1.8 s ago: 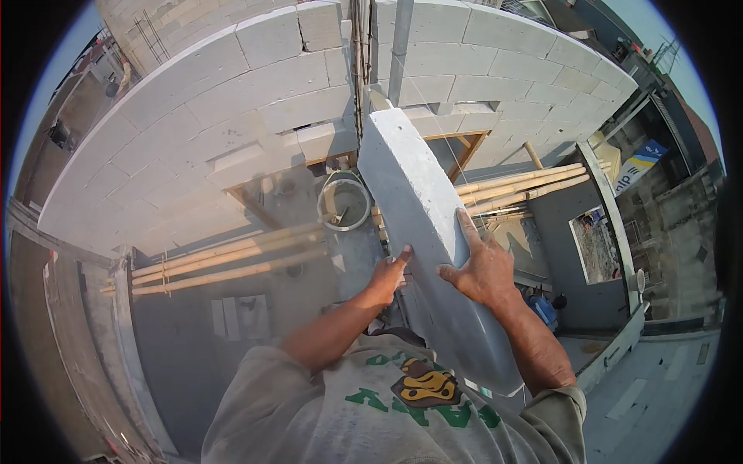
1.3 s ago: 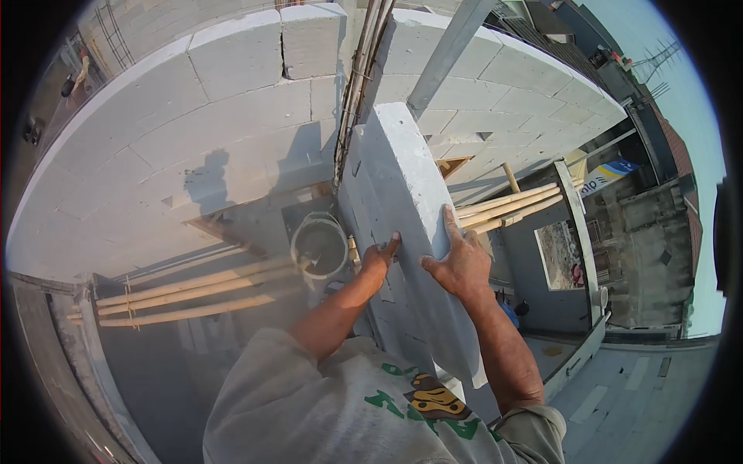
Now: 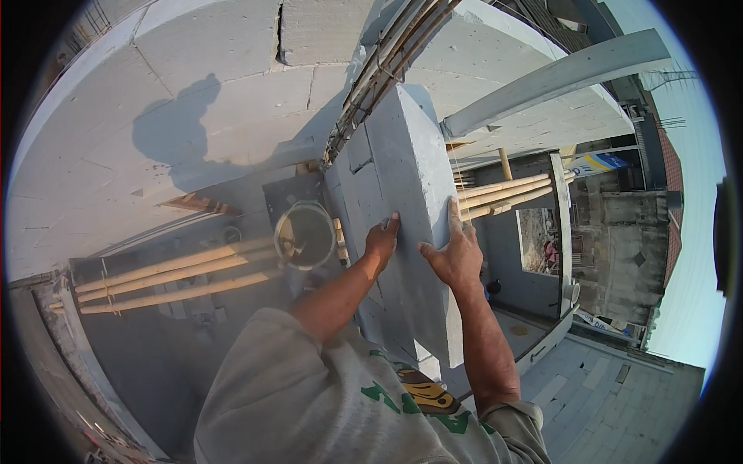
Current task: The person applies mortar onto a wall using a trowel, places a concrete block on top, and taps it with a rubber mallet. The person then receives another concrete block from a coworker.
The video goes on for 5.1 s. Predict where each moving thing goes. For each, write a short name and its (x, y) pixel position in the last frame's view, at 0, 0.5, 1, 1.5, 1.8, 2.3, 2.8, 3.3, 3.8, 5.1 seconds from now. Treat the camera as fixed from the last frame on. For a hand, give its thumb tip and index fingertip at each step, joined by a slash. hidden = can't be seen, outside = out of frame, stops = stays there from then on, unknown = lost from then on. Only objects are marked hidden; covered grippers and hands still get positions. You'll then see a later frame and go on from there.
long white concrete block: (418, 203) (411, 203) (401, 198) (399, 202) (409, 218) (399, 230) (394, 226) (399, 229) (386, 229) (395, 233)
left hand: (395, 214)/(389, 223) (396, 214)/(393, 225) (396, 213)/(397, 225) (394, 214)/(396, 224) (397, 216)/(398, 221) (412, 222)/(404, 216) (408, 219)/(397, 205) (454, 240)/(427, 222) (445, 234)/(418, 214) (446, 234)/(416, 218)
right hand: (425, 249)/(458, 203) (426, 246)/(458, 201) (428, 246)/(459, 202) (442, 259)/(474, 227) (465, 367)/(466, 360) (416, 348)/(437, 330) (419, 336)/(431, 324) (418, 336)/(433, 325) (408, 334)/(432, 323) (432, 364)/(455, 354)

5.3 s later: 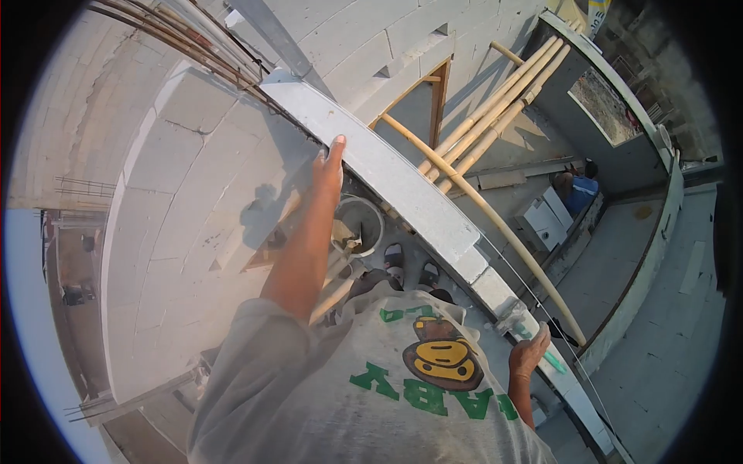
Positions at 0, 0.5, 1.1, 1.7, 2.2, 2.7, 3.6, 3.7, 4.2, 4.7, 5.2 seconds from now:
green-handled mallet: (534, 340) (522, 341) (472, 311) (369, 172) (344, 150) (317, 115) (345, 144) (343, 141) (341, 132) (351, 149) (353, 163)
left hand: (339, 139)/(334, 148) (340, 139)/(326, 153) (318, 123)/(302, 136) (310, 115)/(290, 123) stops
right hand: (525, 341)/(539, 325) (521, 351)/(527, 346) (464, 323)/(471, 325) (368, 178)/(382, 199) (347, 149)/(359, 167) (317, 112)/(334, 134) (342, 140)/(357, 160) (343, 139)/(356, 160) (339, 135)/(363, 153) (350, 151)/(367, 170) (355, 168)/(374, 183)

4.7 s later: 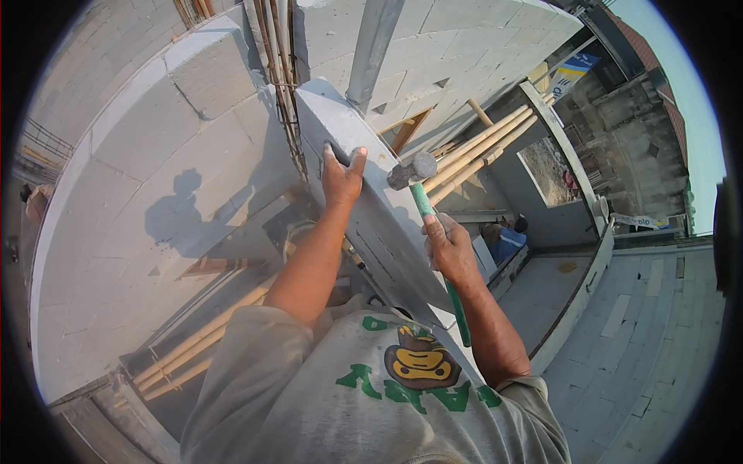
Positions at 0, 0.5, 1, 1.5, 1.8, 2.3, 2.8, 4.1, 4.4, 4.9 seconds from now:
green-handled mallet: (427, 215) (419, 226) (446, 259) (497, 306) (526, 337) (543, 369) (539, 390) (488, 295) (482, 288) (509, 336)
left hand: (365, 152)/(326, 145) (364, 152)/(325, 145) (366, 153)/(327, 146) (365, 153)/(331, 153) (409, 216)/(368, 208) (417, 230)/(375, 214) (413, 229)/(385, 210) (409, 227)/(382, 211) stops
right hand: (429, 217)/(427, 235) (423, 233)/(426, 246) (446, 269)/(445, 285) (494, 317)/(488, 325) (523, 345)/(513, 352) (541, 372)/(529, 373) (537, 389)/(528, 392) (490, 303)/(477, 311) (485, 297)/(474, 300) (507, 346)/(497, 350)

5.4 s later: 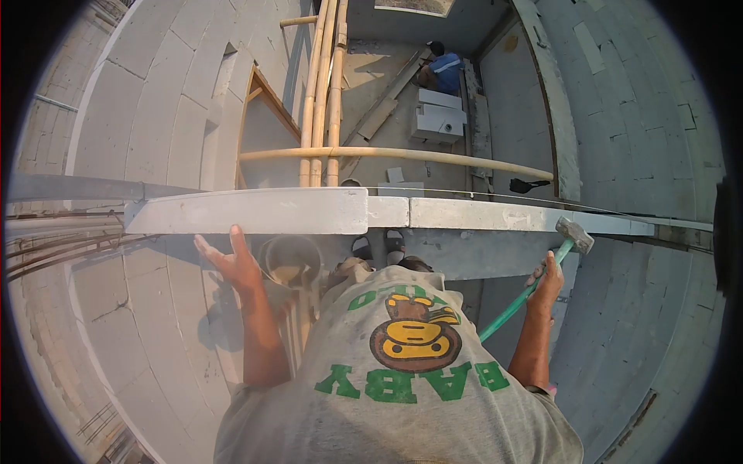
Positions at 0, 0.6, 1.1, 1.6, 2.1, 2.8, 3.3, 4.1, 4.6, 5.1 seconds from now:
green-handled mallet: (551, 264) (488, 315) (452, 338) (475, 324) (471, 344) (482, 315) (532, 268) (527, 251) stops
left hand: (234, 229)/(197, 237) (300, 158)/(285, 134) (471, 221)/(475, 184) (483, 220)/(474, 197) (504, 225)/(502, 201) (571, 228)/(568, 207) (588, 237)/(589, 216) (586, 238)/(587, 215) (578, 234)/(583, 211) (589, 225)/(587, 207)
right hand: (551, 251)/(544, 260) (442, 355)/(445, 360) (460, 353)/(459, 357) (498, 335)/(495, 341) (488, 351)/(485, 359) (508, 318)/(504, 320) (559, 272)/(556, 274) (551, 274)/(549, 277) (576, 284)/(572, 287) (552, 299)/(552, 301)

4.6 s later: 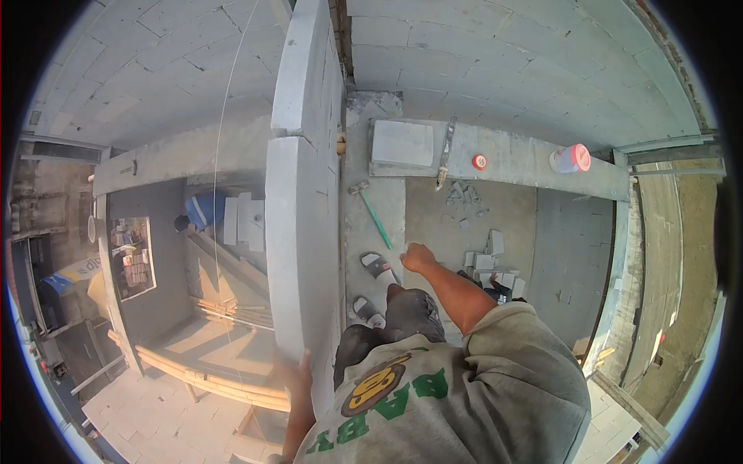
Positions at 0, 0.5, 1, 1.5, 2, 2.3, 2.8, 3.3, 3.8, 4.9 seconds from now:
left hand: (308, 353)/(274, 346) (287, 393)/(267, 390) (309, 431)/(308, 427) (427, 408)/(431, 400) (446, 418)/(447, 409) (462, 369)/(464, 359) (453, 443)/(456, 431) (437, 392)/(441, 383) (461, 425)/(461, 413) (454, 410)/(456, 398)
right hand: (403, 257)/(410, 253) (417, 312)/(422, 302) (331, 354)/(333, 341) (336, 430)/(335, 423) (364, 447)/(357, 443) (396, 436)/(392, 433) stops

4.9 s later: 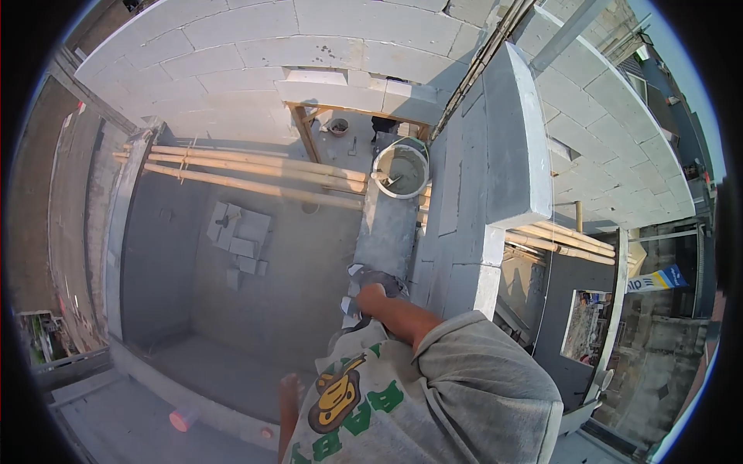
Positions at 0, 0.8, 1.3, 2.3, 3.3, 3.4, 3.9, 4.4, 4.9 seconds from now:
left hand: (296, 375)/(294, 375) (301, 350)/(300, 349) (294, 340)/(299, 345) (388, 446)/(403, 447) (444, 399)/(449, 403) (435, 402)/(436, 405) (295, 357)/(293, 358) (300, 384)/(300, 388) (329, 382)/(335, 387)
right hand: (366, 309)/(365, 303) (444, 231)/(453, 221) (421, 214)/(423, 209) (317, 220)/(321, 219) (404, 224)/(410, 223) (402, 224)/(407, 219) (441, 244)/(443, 241) (461, 234)/(459, 224) (463, 231)/(467, 224)

